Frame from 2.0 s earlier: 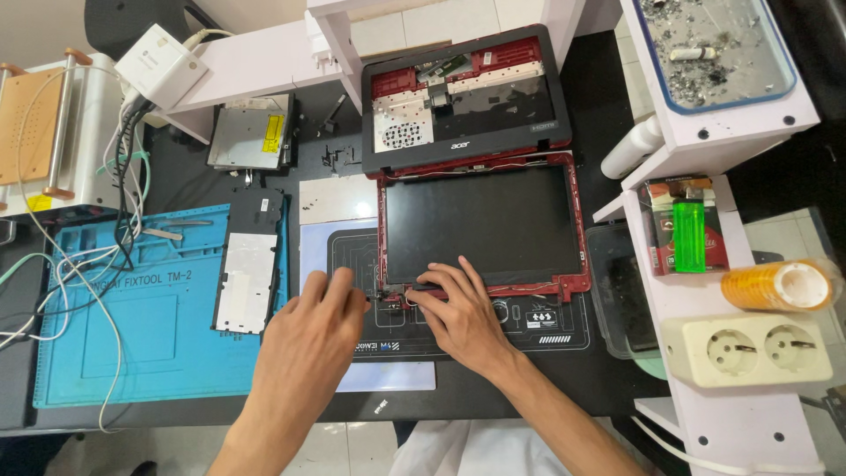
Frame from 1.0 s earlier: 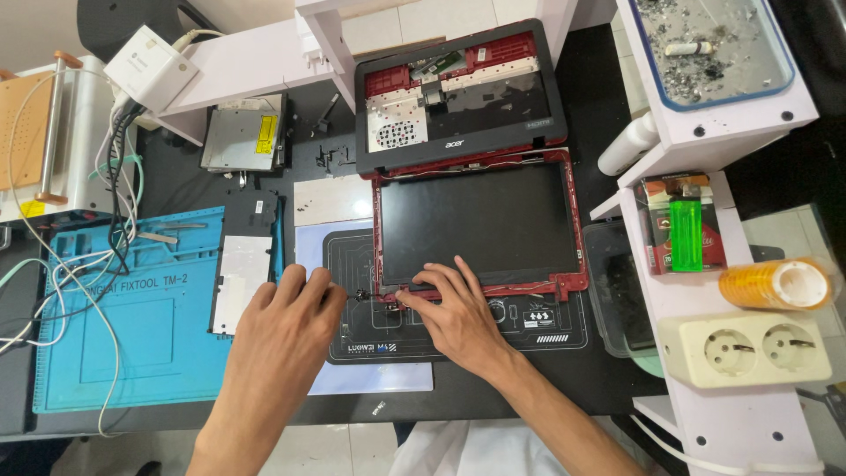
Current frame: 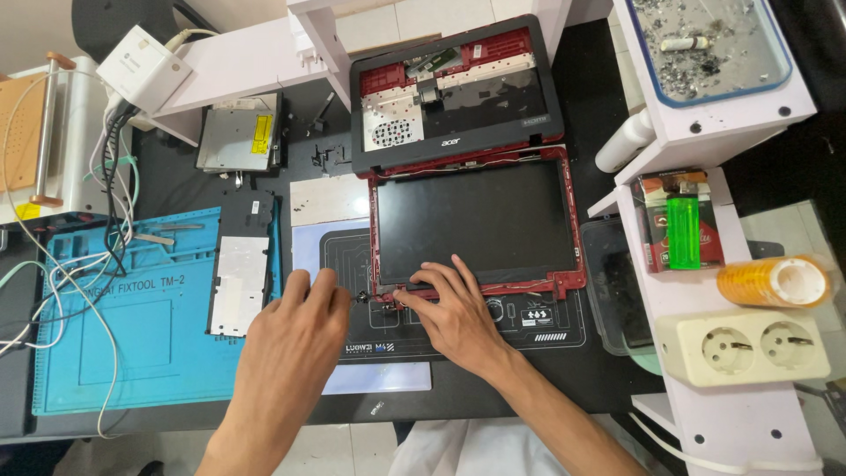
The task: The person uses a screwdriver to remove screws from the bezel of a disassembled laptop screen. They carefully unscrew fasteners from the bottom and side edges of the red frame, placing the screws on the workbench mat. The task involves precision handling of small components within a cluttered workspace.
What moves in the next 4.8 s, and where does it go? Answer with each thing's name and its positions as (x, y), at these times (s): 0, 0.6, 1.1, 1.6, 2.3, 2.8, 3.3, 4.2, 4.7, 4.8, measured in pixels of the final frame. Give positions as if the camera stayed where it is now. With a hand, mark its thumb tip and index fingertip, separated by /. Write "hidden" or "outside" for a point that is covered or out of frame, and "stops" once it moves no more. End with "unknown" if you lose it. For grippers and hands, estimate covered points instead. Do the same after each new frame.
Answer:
black-handled screwdriver: (358, 296) (349, 282) (354, 277) (360, 281) (362, 280) (393, 303) (467, 282) (471, 275) stops
left hand: (326, 322)/(323, 311) (305, 308)/(317, 283) (308, 301)/(321, 279) (316, 303)/(331, 283) (325, 298)/(331, 285) (358, 304)/(356, 306) (445, 285)/(438, 278) (450, 274)/(442, 275) stops
right hand: (418, 312)/(397, 295) (420, 314)/(399, 298) (419, 314)/(398, 298) (419, 313)/(397, 298) (419, 314)/(398, 297) (454, 306)/(455, 278) (513, 279)/(509, 267) (513, 277)/(518, 265) stops

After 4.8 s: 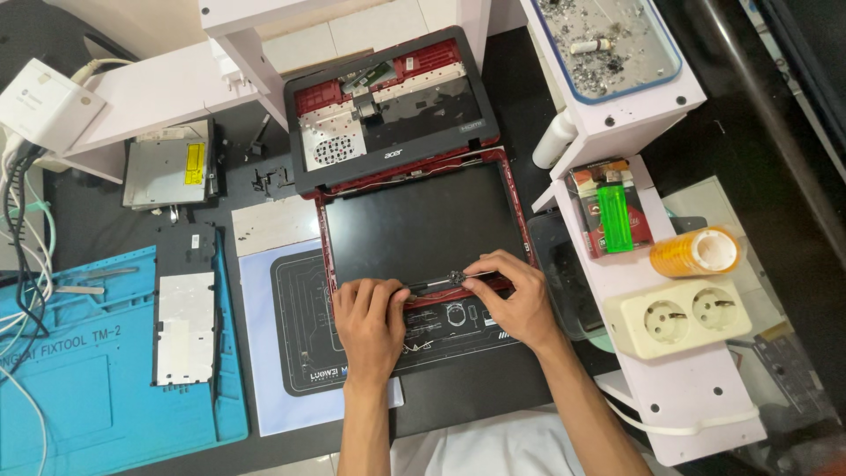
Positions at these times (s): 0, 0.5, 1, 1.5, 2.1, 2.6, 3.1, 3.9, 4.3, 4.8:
black-handled screwdriver: (427, 284) (427, 282) (426, 283) (425, 284) (418, 282) (415, 282) (415, 282) (453, 263) (509, 270) (368, 247)
left hand: (406, 285)/(399, 288) (405, 285)/(397, 283) (405, 286)/(397, 282) (406, 285)/(398, 283) (392, 286)/(390, 286) (388, 285)/(386, 285) (388, 287)/(385, 286) (438, 275)/(433, 261) (468, 276)/(481, 260) (342, 261)/(333, 267)
right hand: (468, 281)/(472, 270) (469, 281)/(470, 271) (468, 282)/(469, 274) (469, 283)/(470, 276) (495, 264)/(491, 262) (496, 263)/(493, 261) (493, 263)/(491, 261) (514, 315)/(513, 298) (516, 327)/(511, 309) (514, 327)/(509, 310)

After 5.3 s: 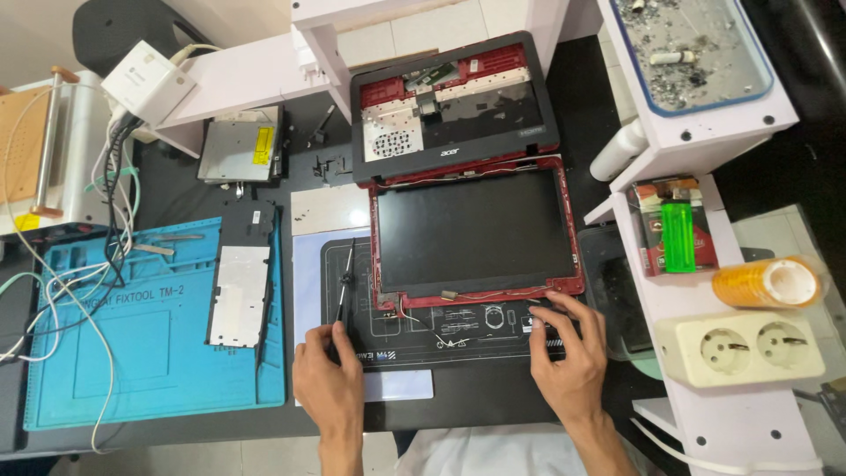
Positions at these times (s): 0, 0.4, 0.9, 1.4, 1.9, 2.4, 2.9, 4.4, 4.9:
small dark metal hinge bracket: (329, 168) (329, 168) (332, 172) (432, 255) (551, 306) (557, 329) (574, 312) (566, 289) (560, 291)
left hand: (340, 326)/(334, 333) (344, 287)/(335, 292) (323, 173)/(316, 174) (417, 262)/(414, 260) (545, 314)/(541, 302) (556, 344)/(546, 328) (564, 349)/(574, 329) (579, 331)/(591, 298) (577, 327)/(590, 298)
right hand: (536, 323)/(536, 308) (503, 311)/(499, 300) (504, 309)/(500, 298) (499, 311)/(510, 285) (568, 309)/(549, 306) (575, 322)/(557, 331) (579, 328)/(576, 306) (576, 345)/(593, 306) (582, 336)/(596, 304)

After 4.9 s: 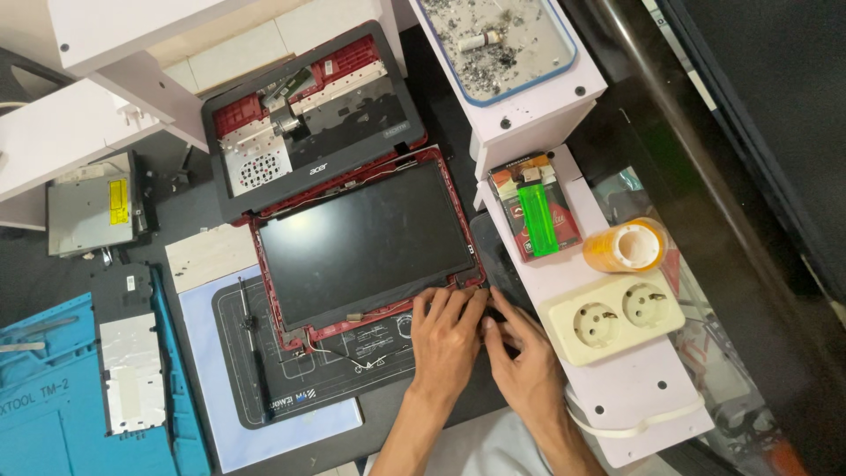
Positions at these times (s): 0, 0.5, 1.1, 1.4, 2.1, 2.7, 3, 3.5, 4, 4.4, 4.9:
black-handled screwdriver: (254, 349) (254, 349) (254, 349) (254, 349) (254, 349) (245, 347) (225, 346) (385, 326) (395, 316) (380, 315) (362, 321)
left hand: (481, 316)/(483, 286) (476, 311)/(484, 288) (474, 296)/(471, 264) (479, 301)/(473, 268) (446, 312)/(439, 271) (246, 363)/(237, 372) (226, 366)/(220, 369) (369, 334)/(368, 327) (388, 323)/(383, 318) (363, 319)/(360, 318) (341, 326)/(343, 327)
right hand: (489, 323)/(497, 288) (496, 318)/(498, 294) (489, 310)/(487, 290) (486, 310)/(490, 288) (479, 313)/(482, 291) (477, 318)/(481, 296) (479, 321)/(487, 301) (470, 324)/(474, 298) (479, 318)/(475, 306) (466, 321)/(460, 313) (441, 319)/(446, 285)

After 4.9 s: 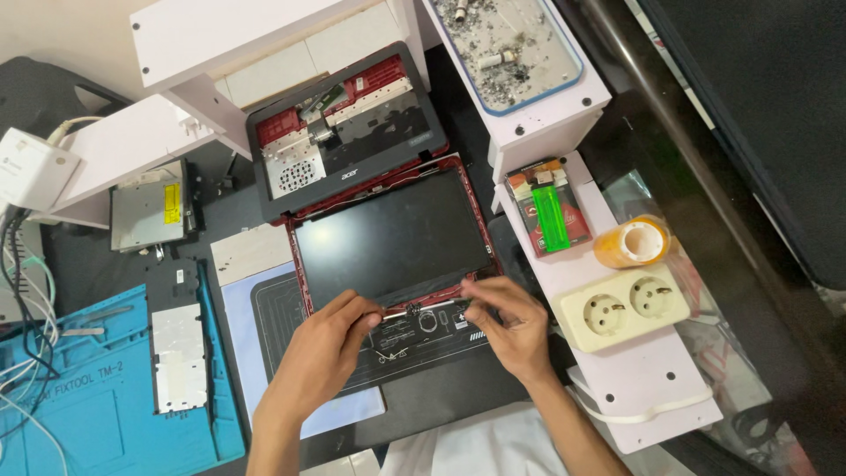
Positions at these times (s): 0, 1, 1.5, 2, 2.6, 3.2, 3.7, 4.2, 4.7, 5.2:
black-handled screwdriver: (391, 313) (293, 298) (291, 296) (290, 304) (278, 300) (286, 302) (367, 280) (447, 257) (470, 255) (475, 249)
left hand: (373, 316)/(374, 317) (287, 304)/(298, 298) (285, 302)/(300, 302) (284, 308)/(300, 308) (273, 312)/(290, 308) (282, 308)/(292, 301) (351, 293)/(349, 285) (396, 277)/(414, 261) (423, 265)/(426, 265) (424, 264)/(432, 259)
right hand: (465, 312)/(470, 281) (493, 273)/(501, 224) (491, 272)/(498, 233) (489, 274)/(496, 239) (482, 271)/(483, 237) (480, 272)/(481, 247) (467, 302)/(478, 273) (468, 299)/(474, 273) (467, 297)/(476, 268) (468, 298)/(478, 262)

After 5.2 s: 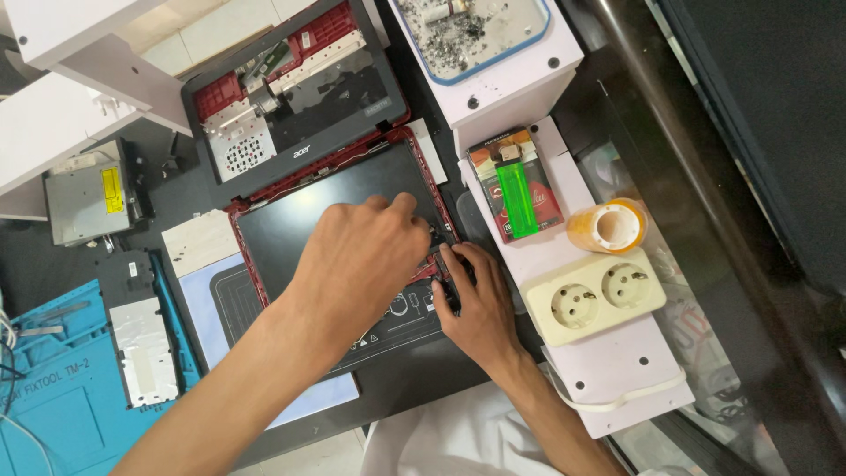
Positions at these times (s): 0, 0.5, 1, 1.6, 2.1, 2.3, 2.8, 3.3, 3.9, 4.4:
left hand: (378, 257)/(387, 251) (377, 247)/(384, 244) (382, 252)/(389, 249) (396, 247)/(397, 246) (407, 249)/(409, 250) (403, 248)/(408, 250) (424, 235)/(423, 228) (417, 235)/(420, 219) (428, 220)/(429, 208) (444, 220)/(445, 205)

